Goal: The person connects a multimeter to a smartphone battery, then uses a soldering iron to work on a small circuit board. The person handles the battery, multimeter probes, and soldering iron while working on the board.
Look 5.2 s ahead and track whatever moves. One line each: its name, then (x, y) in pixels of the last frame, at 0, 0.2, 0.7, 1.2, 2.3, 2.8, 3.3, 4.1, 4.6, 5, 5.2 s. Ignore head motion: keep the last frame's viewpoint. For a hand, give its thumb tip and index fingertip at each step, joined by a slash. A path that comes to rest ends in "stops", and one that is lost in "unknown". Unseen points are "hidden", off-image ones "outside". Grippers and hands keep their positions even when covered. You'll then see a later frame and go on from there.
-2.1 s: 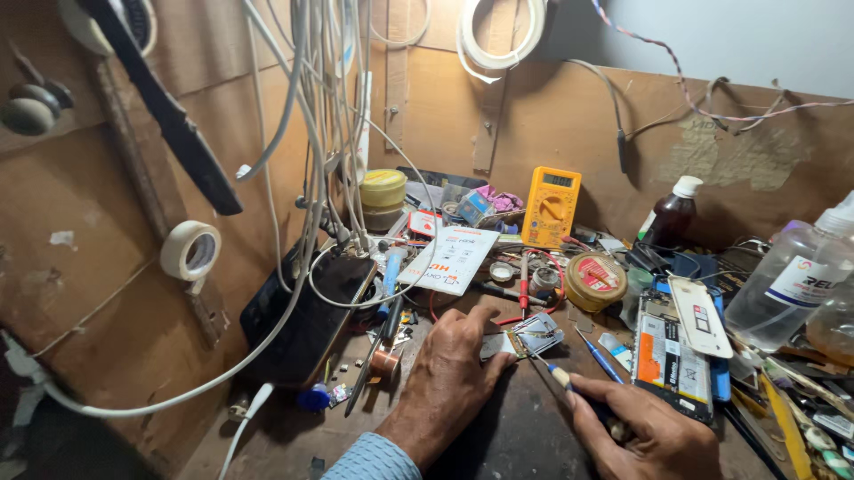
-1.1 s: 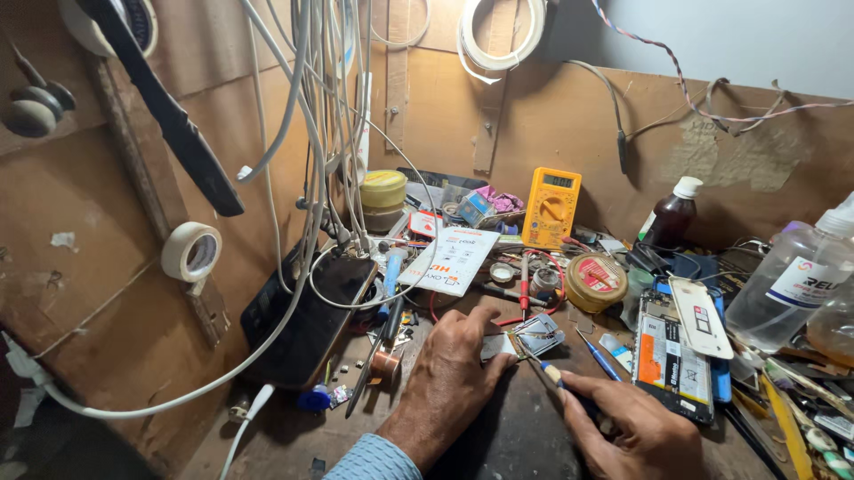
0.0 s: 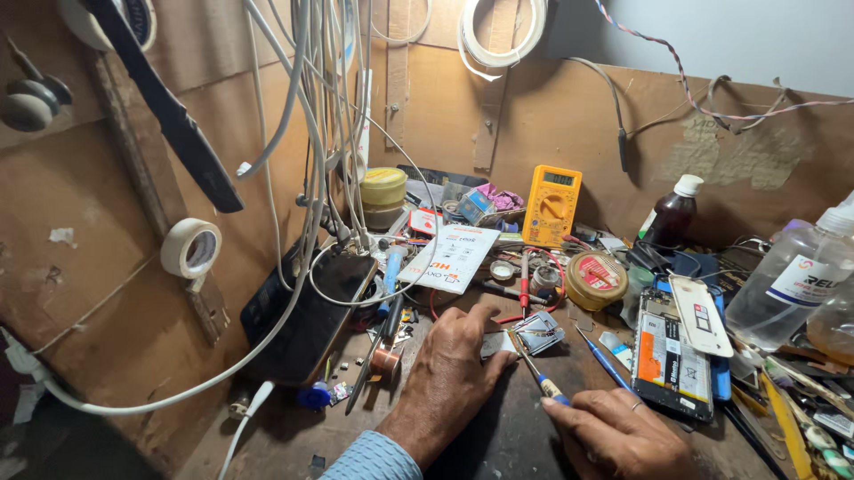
blue-handled tool wrapped in tape: (550, 388) (555, 389) (556, 388) (557, 377) (565, 381) (563, 387) (562, 387) (565, 384) (570, 383) (561, 381) (558, 374)
right hand: (567, 434)/(551, 403) (580, 437)/(562, 402) (575, 434)/(558, 397) (566, 394)/(574, 370) (583, 384)/(593, 408) (579, 394)/(592, 402) (575, 393)/(589, 397) (581, 390)/(594, 394) (588, 393)/(596, 395) (575, 389)/(587, 386) (569, 378)/(582, 379)

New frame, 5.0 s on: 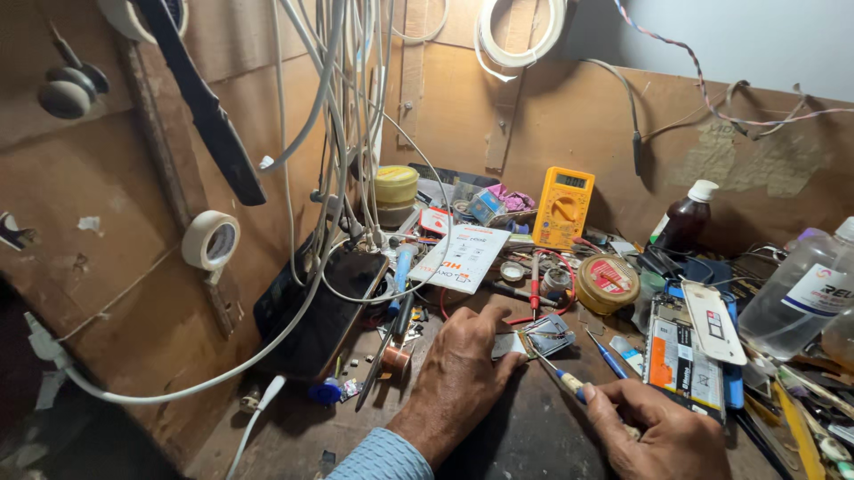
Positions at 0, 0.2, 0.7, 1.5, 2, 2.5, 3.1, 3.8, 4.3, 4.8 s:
small phone circuit board with attached display: (532, 340) (532, 339) (532, 340) (533, 340) (533, 340) (531, 340) (530, 343) (534, 355) (537, 360) (537, 351)
blue-handled tool wrapped in tape: (572, 384) (570, 377) (566, 384) (567, 383) (649, 321) (654, 298) (642, 311) (627, 324) stops
left hand: (516, 355)/(506, 314) (518, 356)/(510, 313) (517, 357)/(507, 314) (515, 358)/(506, 313) (516, 357)/(509, 312) (516, 358)/(510, 303) (515, 359)/(507, 306) (522, 369)/(514, 311) (522, 374)/(512, 318) (518, 367)/(508, 310)
right hand: (586, 392)/(598, 390) (580, 382)/(594, 383) (575, 397)/(587, 384) (577, 401)/(587, 380) (673, 349)/(681, 335) (654, 313)/(666, 331) (627, 320)/(647, 336) outside unknown

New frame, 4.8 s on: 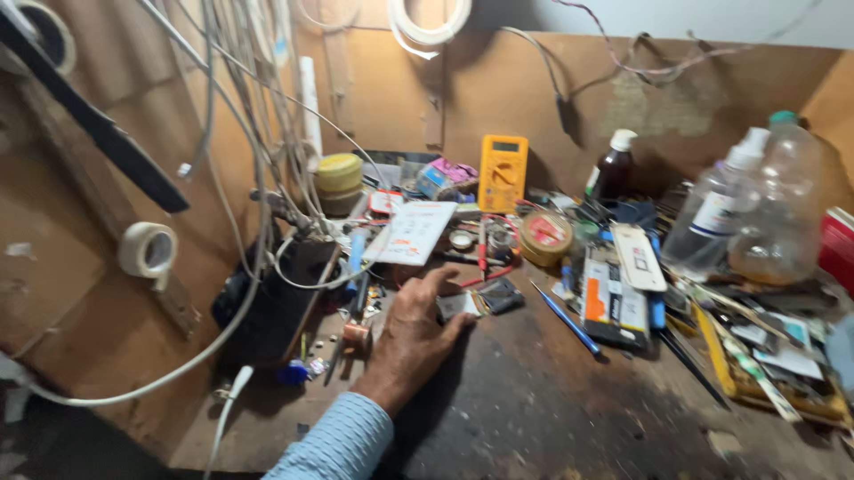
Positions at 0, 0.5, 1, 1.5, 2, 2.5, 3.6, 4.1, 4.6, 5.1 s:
small phone circuit board with attached display: (480, 301) (480, 297) (480, 292) (479, 292) (473, 287) stops
purple soldering iron: hidden (586, 320) (573, 307) (577, 307) (572, 288) (566, 299) (579, 295) (525, 294) stops
left hand: (467, 318)/(452, 270) (472, 309)/(458, 266) (471, 306)/(456, 264) (470, 304)/(456, 266) (469, 304)/(456, 255) (472, 304)/(461, 277) (465, 300)/(456, 261) (456, 297)/(452, 257) (449, 299)/(454, 254) (456, 292)/(442, 261)
right hand: (796, 352)/(798, 342) (562, 320)/(554, 308) (551, 305)/(541, 301) (554, 304)/(546, 295) (545, 285)/(540, 284) (538, 295)/(537, 289) (551, 284)/(541, 257) (497, 297)/(489, 256) (493, 307)/(482, 263) (488, 307)/(490, 265)

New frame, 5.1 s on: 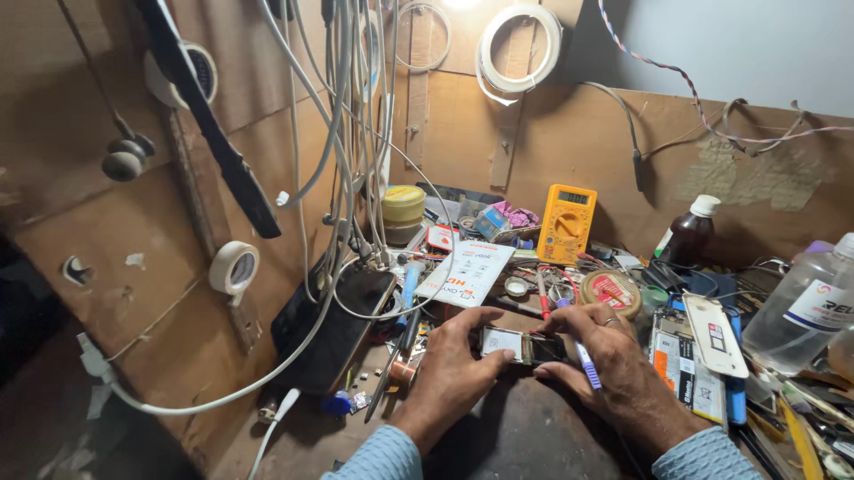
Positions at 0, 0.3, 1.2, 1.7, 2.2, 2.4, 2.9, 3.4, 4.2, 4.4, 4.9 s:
purple soldering iron: (586, 360) (587, 357) (589, 351) (589, 351) (588, 354) (587, 355) (582, 353) (615, 361) (637, 385) (629, 383) (630, 387)
left hand: (508, 351)/(496, 313) (515, 350)/(503, 326) (514, 345)/(507, 322) (513, 344)/(505, 322) (513, 346)/(503, 324) (514, 347)/(502, 323) (518, 354)/(503, 326) (522, 354)/(508, 327) stops
right hand: (541, 373)/(549, 327) (540, 374)/(551, 325) (542, 373)/(552, 323) (543, 364)/(554, 323) (537, 372)/(554, 327) (540, 373)/(552, 329) (535, 371)/(549, 327) (576, 342)/(565, 323) (603, 378)/(602, 364) (598, 380)/(598, 368) (597, 381)/(598, 371)

